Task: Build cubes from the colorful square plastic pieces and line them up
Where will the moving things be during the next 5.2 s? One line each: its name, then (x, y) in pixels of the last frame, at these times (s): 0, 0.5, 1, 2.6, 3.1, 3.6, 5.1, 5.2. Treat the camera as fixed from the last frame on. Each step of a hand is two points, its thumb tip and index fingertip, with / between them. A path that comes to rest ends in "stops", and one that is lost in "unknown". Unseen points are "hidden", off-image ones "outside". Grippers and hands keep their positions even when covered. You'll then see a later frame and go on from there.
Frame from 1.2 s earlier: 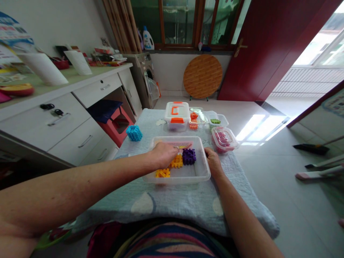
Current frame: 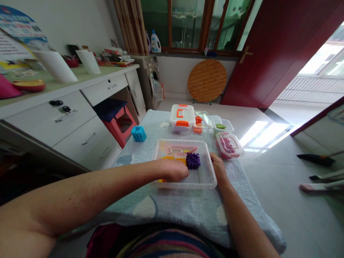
stack of blue square pieces: (138, 131) (138, 131) (138, 131) (138, 131) (138, 131) (139, 131) (138, 125) (138, 121)
left hand: (177, 180)/(180, 185) (157, 136)/(164, 135) (165, 148)/(162, 144) (182, 167)/(188, 156) (183, 157)/(192, 153) (137, 133)/(134, 122) (142, 129)/(133, 122) (143, 127)/(135, 118)

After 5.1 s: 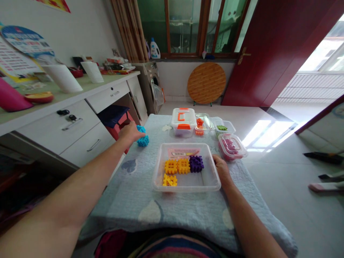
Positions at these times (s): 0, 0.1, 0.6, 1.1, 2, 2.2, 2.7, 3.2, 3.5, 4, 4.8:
stack of blue square pieces: (141, 130) (141, 126) (190, 167) (193, 179) (193, 182) (194, 182) (196, 182) (199, 185) (199, 186) (197, 185) (186, 185)
left hand: (145, 134)/(136, 127) (145, 132)/(137, 124) (188, 176)/(193, 161) (188, 184)/(194, 179) (187, 186)/(195, 182) (191, 185)/(193, 182) (189, 184)/(193, 181) (196, 188)/(204, 196) (195, 193)/(204, 199) (193, 192)/(202, 198) (189, 185)/(193, 192)

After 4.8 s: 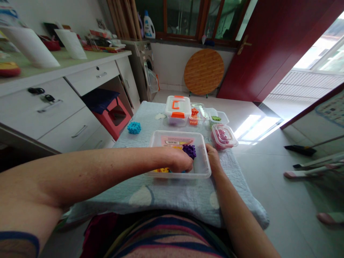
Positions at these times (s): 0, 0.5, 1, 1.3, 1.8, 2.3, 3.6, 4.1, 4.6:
stack of blue square pieces: (178, 171) (170, 171) (178, 169) stops
stack of blue square pieces: (134, 128) (134, 128) (134, 128) (135, 128) (136, 128) (137, 129) (154, 128) (184, 146) (199, 168)
left hand: (181, 171)/(184, 178) (181, 173)/(179, 179) (181, 159)/(188, 163) (160, 119)/(166, 114) (131, 136)/(141, 122) (131, 134)/(137, 129) (148, 135)/(154, 129) (178, 156)/(185, 146) (195, 175)/(195, 166)

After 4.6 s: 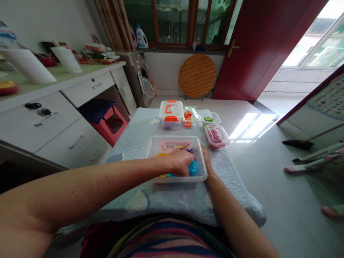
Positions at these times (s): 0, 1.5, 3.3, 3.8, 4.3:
stack of blue square pieces: (192, 168) (188, 171) (188, 171) (186, 171) (180, 168)
stack of purple square pieces: (190, 152) (190, 152) (190, 152) (186, 155) (182, 153)
left hand: (188, 176)/(189, 167) (172, 171)/(180, 167) (144, 146)/(150, 144) (144, 152)/(155, 146) (141, 150)/(151, 143)

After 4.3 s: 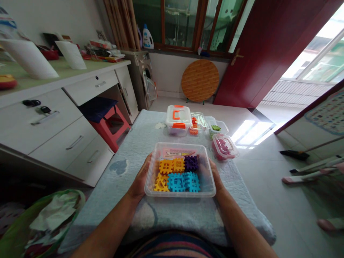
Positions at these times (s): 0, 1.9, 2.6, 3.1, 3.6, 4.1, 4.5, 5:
clear plastic tub: (180, 171) (164, 151) (164, 156) (171, 155) (125, 139) (122, 148) (128, 154) (131, 151)
stack of blue square pieces: (176, 183) (153, 156) hidden hidden hidden hidden hidden hidden
stack of blue square pieces: (191, 182) (160, 166) (183, 155) (184, 159) stops
stack of purple square pieces: (191, 163) hidden hidden hidden hidden (169, 181) stops
stack of yellow square pieces: (178, 166) hidden (166, 149) (169, 152) (169, 152) (169, 152) (169, 152) (166, 153)
left hand: (151, 160)/(159, 151) (142, 148)/(136, 135) (147, 142)/(146, 131) (144, 155)/(145, 136) (128, 174)/(121, 162) unknown
right hand: (198, 164)/(194, 159) (185, 176)/(187, 177) (173, 181)/(173, 181) (177, 185)/(174, 184) (154, 172)/(151, 170) (131, 185)/(124, 166) (134, 189)/(125, 175) (170, 147)/(169, 141)

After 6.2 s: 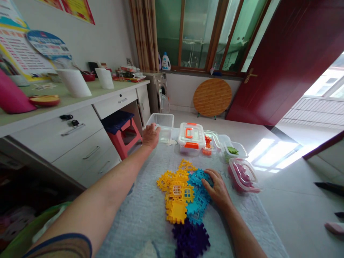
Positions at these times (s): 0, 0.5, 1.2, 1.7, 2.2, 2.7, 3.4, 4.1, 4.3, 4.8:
stack of blue square pieces: (198, 193) (199, 194) (197, 193) (197, 192) (196, 192) (195, 192) (196, 184) (194, 174) (194, 175) (198, 180)
stack of purple square pieces: (191, 239) (191, 239) outside (195, 251) (194, 235) (194, 237) (179, 224) (190, 201) (195, 200) (190, 205)
stack of yellow square pieces: (177, 189) (177, 189) (177, 189) (178, 188) (180, 181) (180, 184) (179, 186) (181, 176) (179, 173) (179, 182)
left hand: (157, 132)/(160, 130) (160, 136)/(162, 125) outside/(191, 212) (181, 241)/(191, 202) (180, 210)/(179, 182) (182, 178)/(181, 162) (172, 241)/(179, 184) (180, 188)/(179, 169) (182, 180)/(178, 163) (187, 172)/(184, 158)
right hand: (203, 179)/(203, 172) (204, 179)/(203, 174) (202, 178)/(200, 173) (201, 178)/(199, 174) (198, 180)/(195, 173) (198, 241)/(198, 187) (207, 205)/(198, 181) (198, 196)/(196, 192) (200, 183)/(199, 182) (199, 157)/(193, 153)

